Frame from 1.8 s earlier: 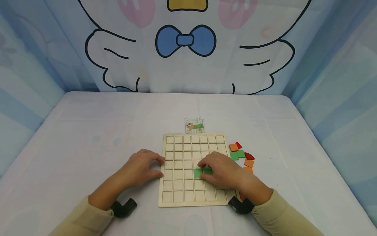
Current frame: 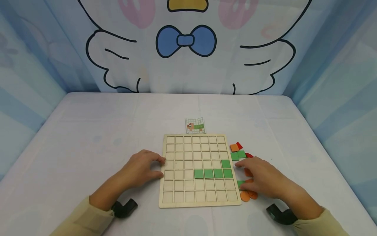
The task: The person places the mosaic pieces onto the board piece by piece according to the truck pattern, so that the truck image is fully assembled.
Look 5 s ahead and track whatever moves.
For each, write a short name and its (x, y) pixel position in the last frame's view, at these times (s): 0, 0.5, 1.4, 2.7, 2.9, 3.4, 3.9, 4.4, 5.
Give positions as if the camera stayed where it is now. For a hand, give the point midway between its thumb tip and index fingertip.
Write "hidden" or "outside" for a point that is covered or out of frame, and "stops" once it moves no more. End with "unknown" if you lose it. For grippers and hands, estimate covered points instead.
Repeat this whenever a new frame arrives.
green square tile: (241, 184) (239, 178) (239, 172) (228, 164) (225, 163) (218, 163) stops
right hand: (237, 176) (237, 173) (238, 172) (228, 164) (225, 163) (219, 163) (217, 163) (217, 163) (225, 159)

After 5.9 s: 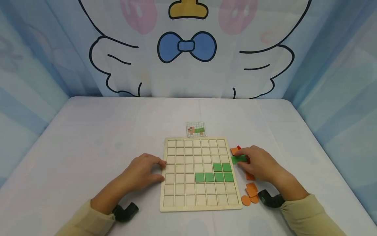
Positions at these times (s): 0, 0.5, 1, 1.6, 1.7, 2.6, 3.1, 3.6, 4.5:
green square tile: (236, 160) (236, 160) (236, 160) (236, 161) (236, 162) (230, 163) (220, 163) (213, 166) (208, 168)
right hand: (237, 159) (236, 158) (236, 160) (236, 162) (236, 162) (229, 163) (220, 162) (213, 164) (208, 167)

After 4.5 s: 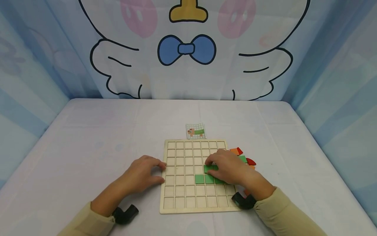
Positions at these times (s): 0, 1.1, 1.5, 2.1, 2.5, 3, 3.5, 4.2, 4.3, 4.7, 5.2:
green square tile: (243, 159) (243, 159) (243, 159) (241, 160) (238, 161) (239, 163) (239, 163) (230, 162) (227, 163) (218, 162) (209, 164)
right hand: (208, 169) (213, 165) (231, 162) (238, 163) (238, 162) (239, 163) (239, 163) (231, 163) (228, 163) (220, 162) (210, 163)

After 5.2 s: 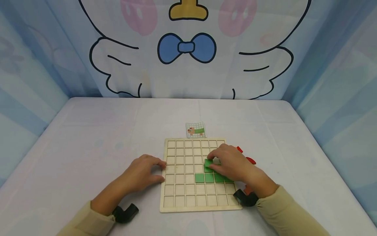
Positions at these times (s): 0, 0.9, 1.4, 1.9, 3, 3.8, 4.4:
green square tile: (209, 163) (200, 166) stops
right hand: (210, 163) (201, 165) (200, 167) (199, 167) (198, 167) (212, 163) (231, 168)

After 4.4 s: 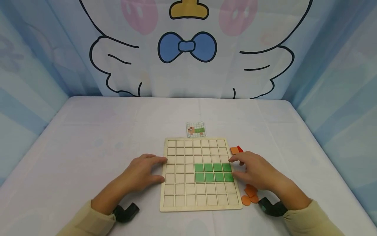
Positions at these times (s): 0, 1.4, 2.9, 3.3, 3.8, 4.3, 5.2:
orange square tile: (250, 191) (250, 191) (244, 189) (245, 189) (244, 188) (242, 183) (209, 179)
right hand: (231, 167) (249, 185) (243, 186) (243, 187) (243, 187) (242, 183) (212, 179)

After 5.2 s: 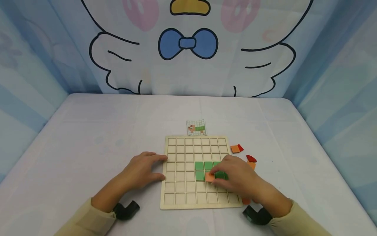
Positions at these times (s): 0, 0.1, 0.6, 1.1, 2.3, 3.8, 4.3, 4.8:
orange square tile: (210, 177) (206, 178) (196, 177) (192, 176) stops
right hand: (212, 178) (208, 178) (198, 178) (194, 177) (190, 176) (227, 168) (243, 175) (251, 181)

